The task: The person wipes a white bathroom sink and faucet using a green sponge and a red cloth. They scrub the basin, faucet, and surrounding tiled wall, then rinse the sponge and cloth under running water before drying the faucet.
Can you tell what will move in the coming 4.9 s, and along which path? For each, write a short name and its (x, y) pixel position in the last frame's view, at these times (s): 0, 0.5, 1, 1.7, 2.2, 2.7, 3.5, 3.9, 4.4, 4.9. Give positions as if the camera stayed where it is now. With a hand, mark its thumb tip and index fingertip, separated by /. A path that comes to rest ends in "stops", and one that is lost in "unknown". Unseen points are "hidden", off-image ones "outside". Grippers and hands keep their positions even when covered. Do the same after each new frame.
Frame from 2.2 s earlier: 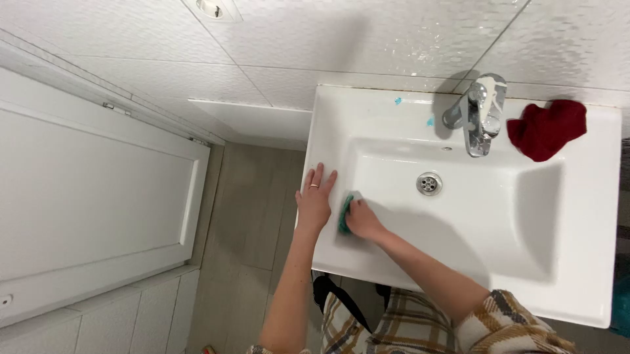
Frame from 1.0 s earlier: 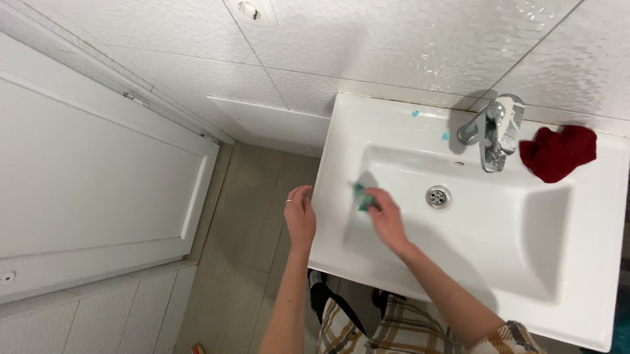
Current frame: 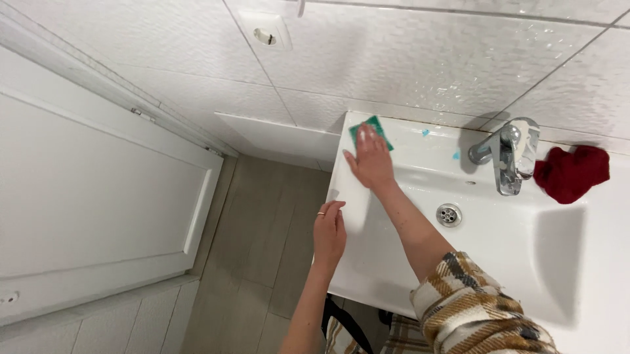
green sponge: (371, 134) (401, 152) (365, 131) (448, 140) (452, 159) (486, 174) (392, 158) (446, 141) (449, 140) (452, 139)
left hand: (339, 213)/(345, 205) (345, 207)/(343, 189) (349, 208)/(347, 191) (372, 205)/(375, 191) (366, 205)/(368, 192) (371, 205)/(373, 193) (371, 207)/(372, 190) (365, 213)/(368, 193) (363, 216)/(370, 193) (359, 216)/(369, 189)
right hand: (343, 153)/(360, 130) (364, 166)/(391, 146) (338, 157)/(348, 130) (413, 153)/(438, 131) (433, 168)/(456, 156) (487, 195)/(496, 171) (384, 170)/(383, 153) (435, 149)/(434, 143) (467, 139)/(474, 143) (445, 142)/(459, 130)

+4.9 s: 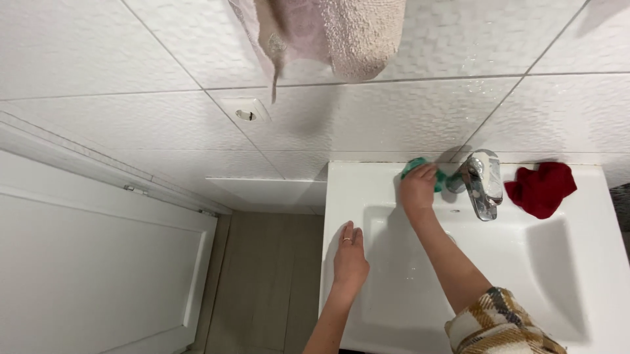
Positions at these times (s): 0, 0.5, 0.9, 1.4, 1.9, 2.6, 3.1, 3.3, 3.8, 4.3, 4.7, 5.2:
green sponge: (421, 172) (342, 170) (338, 176) (332, 243) (331, 313) (487, 345) (591, 340) (578, 342) (433, 333) (449, 332) outside outside
left hand: (353, 257)/(357, 230) (341, 249)/(347, 229) (309, 250)/(318, 237) (301, 266)/(314, 255) (310, 308)/(324, 294) (370, 346)/(386, 336) outside/(414, 348) outside/(421, 353) outside (443, 349)/(453, 345) (457, 337)/(472, 338) (489, 334)/(503, 334)
right hand: (416, 176)/(425, 163) (345, 180)/(338, 172) (336, 190)/(326, 182) (330, 257)/(318, 251) (325, 331)/(315, 325) outside/(468, 339) (570, 349)/(577, 329) (551, 346)/(561, 330) (402, 350)/(408, 332) (409, 342)/(424, 322) outside/(565, 345) (586, 352)/outside

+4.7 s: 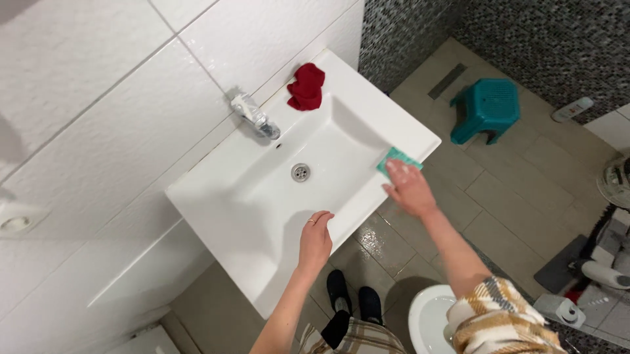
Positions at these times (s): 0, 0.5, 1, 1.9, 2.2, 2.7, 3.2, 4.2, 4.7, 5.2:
green sponge: (399, 163) (428, 130) (386, 87) (320, 61) (292, 86) (282, 111) (327, 97) (346, 136) (368, 150) (300, 219)
red cloth: (306, 88) (306, 88) (314, 84) (304, 140) (300, 153) (298, 151) (301, 109) (299, 93) stops
left hand: (323, 226)/(333, 217) (337, 204)/(346, 195) (334, 114)/(329, 88) (302, 139)/(296, 132) (296, 155)/(291, 146) (298, 153)/(293, 145) (298, 105)/(290, 101) (311, 152)/(312, 141) (309, 177)/(312, 166) (275, 221)/(278, 210)
right hand: (383, 187)/(387, 164) (401, 156)/(416, 131) (358, 118)/(373, 87) (298, 86)/(310, 61) (275, 110)/(279, 86) (289, 124)/(274, 126) (338, 106)/(333, 111) (351, 147)/(351, 150) (361, 169)/(364, 161) (284, 248)/(292, 232)

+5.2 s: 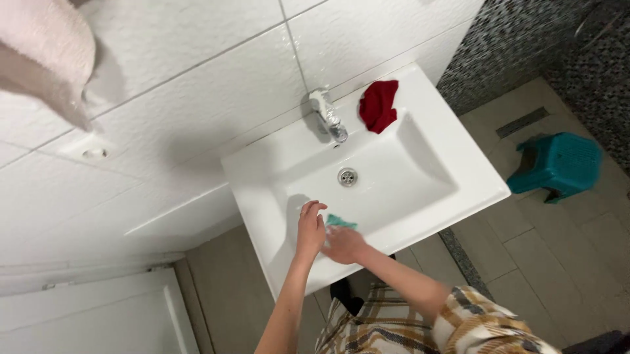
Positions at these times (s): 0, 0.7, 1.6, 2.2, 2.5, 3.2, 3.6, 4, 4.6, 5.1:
green sponge: (339, 224) (391, 181) (312, 212) (302, 233) (280, 194) (295, 208) (309, 246) (275, 209) (268, 179) (279, 185)
left hand: (319, 218)/(326, 209) (315, 230)/(322, 221) (295, 231)/(300, 220) (270, 227)/(259, 203) (277, 227)/(258, 202) (272, 226)/(256, 204) (271, 227)/(254, 204) (272, 227)/(253, 205) (269, 228)/(251, 204) (269, 229)/(252, 198)
right hand: (316, 246)/(326, 234) (369, 201)/(381, 184) (301, 239)/(302, 224) (300, 240)/(299, 231) (281, 196)/(277, 187) (300, 208)/(296, 200) (308, 243)/(309, 237) (271, 208)/(278, 199) (271, 187)/(269, 184) (280, 189)/(280, 187)

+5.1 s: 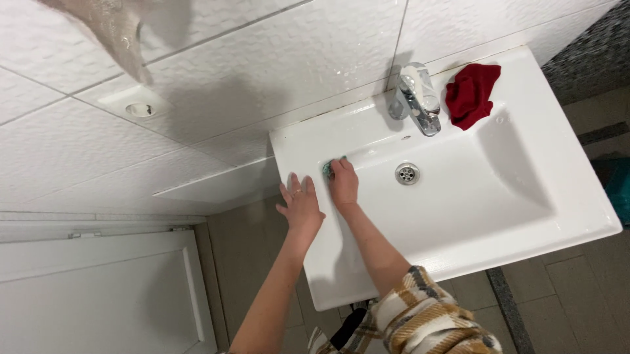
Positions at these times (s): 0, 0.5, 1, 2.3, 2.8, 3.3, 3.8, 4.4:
green sponge: (332, 168) (340, 175) (387, 153) (402, 152) (448, 132) (454, 135) (474, 141) (513, 176)
left hand: (321, 217)/(306, 180) (330, 192)/(324, 148) (332, 191)/(325, 145) (368, 157)/(378, 128) (360, 150)/(378, 129) stops
right hand: (333, 174)/(333, 172) (340, 177)/(347, 173) (390, 153)/(397, 146) (411, 151)/(418, 147) (462, 130)/(475, 123) (463, 134)/(470, 131) (474, 155)/(472, 147) (517, 189)/(516, 191)

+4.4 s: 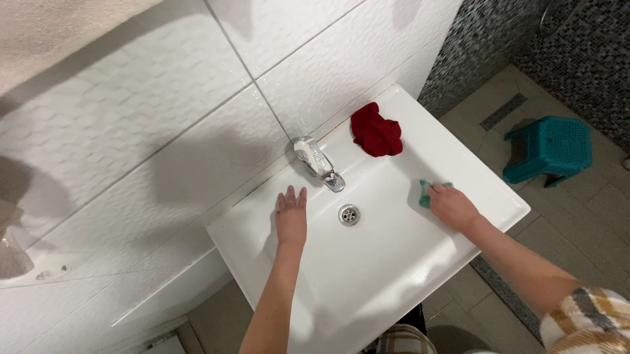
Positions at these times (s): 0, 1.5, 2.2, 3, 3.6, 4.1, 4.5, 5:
green sponge: (430, 193) (350, 205) (342, 214) (338, 216) (342, 216) (348, 206) (333, 206) (387, 166)
right hand: (437, 203)/(438, 205) (351, 221)/(349, 211) (343, 223)/(340, 218) (341, 227)/(338, 223) (345, 224)/(346, 221) (355, 216)/(352, 216) (343, 213)/(335, 210) (383, 181)/(379, 178)

